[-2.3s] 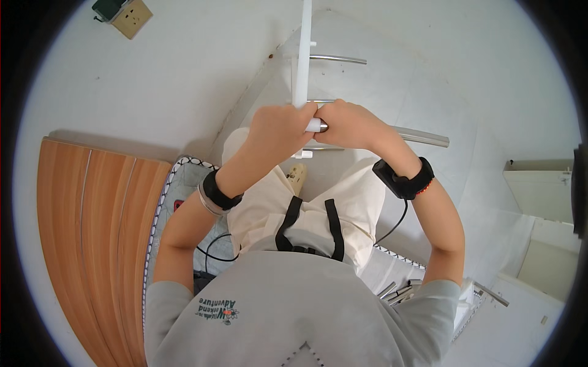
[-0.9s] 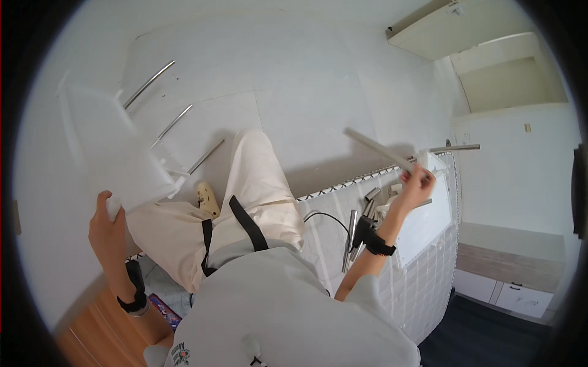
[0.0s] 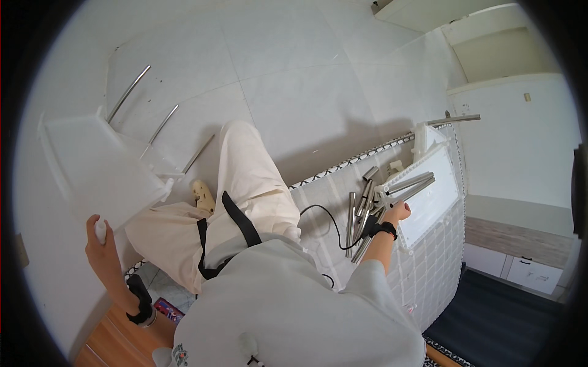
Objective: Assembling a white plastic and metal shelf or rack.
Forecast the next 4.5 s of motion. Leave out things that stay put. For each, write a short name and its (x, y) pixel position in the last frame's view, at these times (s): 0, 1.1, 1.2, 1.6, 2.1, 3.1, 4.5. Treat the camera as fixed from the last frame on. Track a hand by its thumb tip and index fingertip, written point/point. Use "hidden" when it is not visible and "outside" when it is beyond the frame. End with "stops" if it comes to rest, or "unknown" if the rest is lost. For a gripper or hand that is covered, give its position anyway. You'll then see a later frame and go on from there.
white plastic shelf panel: (103, 170) (85, 170) (85, 170) (84, 157) (117, 107) (473, 156) (417, 193)
left hand: (104, 224)/(97, 218) (119, 216)/(102, 204) (120, 214)/(102, 202) (127, 208)/(94, 187) (122, 218)/(92, 209) (161, 175)/(148, 156) (161, 183)/(151, 168)
right hand: (400, 201)/(405, 204) (187, 192)/(178, 163) (172, 204)/(160, 174) (138, 203)/(126, 183) (146, 132)/(154, 121) (465, 245)/(466, 231) (405, 241)/(395, 243)

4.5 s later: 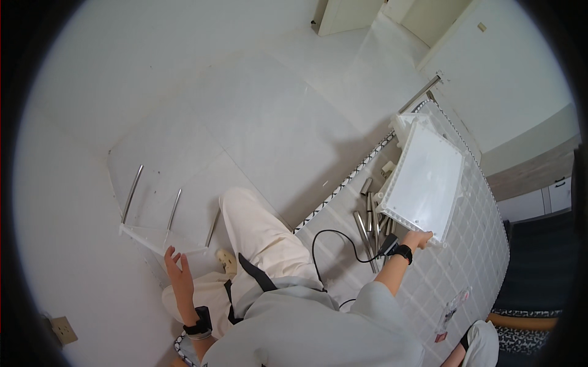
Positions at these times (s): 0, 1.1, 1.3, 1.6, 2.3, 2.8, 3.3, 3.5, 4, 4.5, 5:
white shelf panel with metal legs: (161, 241) (161, 241) (161, 241) (154, 240) (167, 234) (183, 235) (195, 245) (197, 246) (184, 237) (189, 235) (191, 238)
metal tube: (132, 193) (132, 193) (132, 193) (132, 193) (145, 188) (170, 181) (182, 190) (191, 193) (186, 189) (204, 202) (211, 206)
left hand: (182, 256)/(171, 247) (190, 306)/(189, 307) (185, 293)/(179, 288) (162, 241)/(151, 244) (164, 232)/(160, 238) (188, 231)/(182, 232) (209, 240)/(200, 241) (214, 245)/(203, 245) (210, 244)/(196, 237) (216, 247)/(211, 243) (183, 243)/(184, 244)
right hand: (430, 231)/(423, 238) (224, 174)/(224, 180) (219, 211)/(216, 216) (253, 193)/(252, 197) (254, 182)/(253, 185) (227, 193)/(228, 199) (186, 208)/(173, 202) (189, 214)/(183, 209) (183, 211)/(177, 208) (203, 223)/(197, 219) (211, 226)/(204, 223)

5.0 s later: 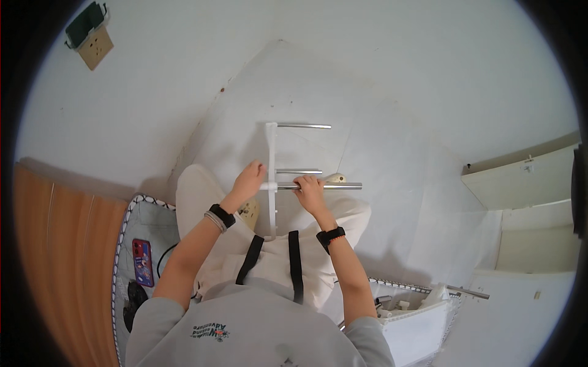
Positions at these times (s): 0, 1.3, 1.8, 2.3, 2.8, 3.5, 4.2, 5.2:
white shelf panel with metal legs: (272, 174) (265, 192) (265, 192) (269, 192) stops
metal tube: (320, 185) (312, 203) (315, 203) (315, 205) (315, 204) (315, 207) stops
left hand: (264, 169)/(260, 168) (281, 191)/(274, 196) (282, 196)/(274, 199) (278, 201)/(274, 191) stops
right hand: (295, 190)/(295, 183) (286, 209)/(290, 204) (288, 213)/(291, 207) (292, 211)/(294, 210) (290, 210)/(292, 208) (290, 215)/(292, 213) (290, 212)/(293, 212) (295, 214)/(297, 212)

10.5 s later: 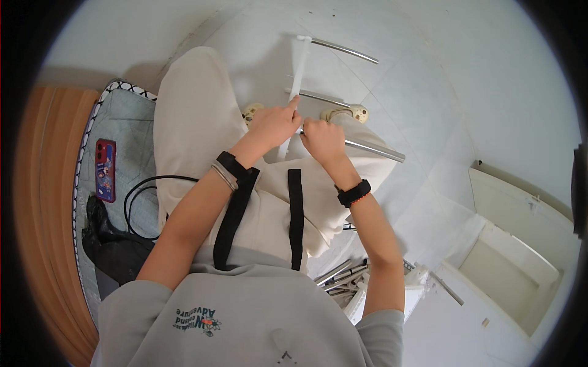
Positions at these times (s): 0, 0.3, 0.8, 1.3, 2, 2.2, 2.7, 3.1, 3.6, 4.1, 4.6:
metal tube: (354, 144) (354, 146) (354, 149) (359, 147) (418, 228) (370, 272) (327, 285) (332, 284) (364, 263) (336, 283) (327, 283)
left hand: (295, 116)/(296, 101) (298, 117)/(297, 100) (300, 119)/(301, 100) (293, 114)/(295, 97) (284, 105)/(285, 89) (288, 111)/(288, 95) (296, 115)/(294, 99) (296, 116)/(293, 99) (290, 113)/(290, 95) (294, 113)/(293, 97) (297, 115)/(295, 97)
right hand: (307, 133)/(313, 133) (306, 138)/(311, 137) (310, 139)/(316, 138) (311, 136)/(317, 136) (453, 196)/(446, 209) (406, 247)/(402, 252) (349, 270)/(359, 272) (352, 262)/(354, 265) (398, 262)/(394, 264) (370, 261)/(373, 267) (364, 255)/(377, 253)

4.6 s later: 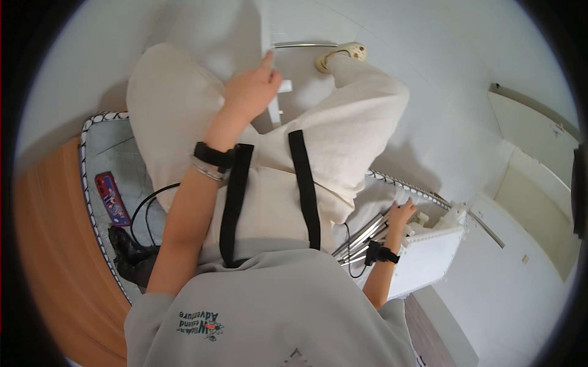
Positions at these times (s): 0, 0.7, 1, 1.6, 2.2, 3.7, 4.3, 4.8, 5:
white shelf panel with metal legs: (266, 50) (264, 52) (266, 52) (268, 51) (267, 52) (268, 47) (277, 46) (279, 26) (277, 5)
left hand: (276, 73)/(269, 54) (278, 79)/(268, 55) (281, 80)/(272, 58) (282, 78)/(273, 59) (282, 80)/(271, 57) (267, 29)/(256, 33) (289, 34)/(274, 41) (292, 14)/(280, 19) outside/(276, 4)
right hand: (396, 202)/(410, 198) (290, 103)/(264, 94) (294, 108)/(271, 98) (301, 103)/(286, 91) (295, 102)/(273, 91) (286, 117)/(287, 106) (298, 118)/(293, 110) (300, 116)/(296, 103) (305, 110)/(298, 93)

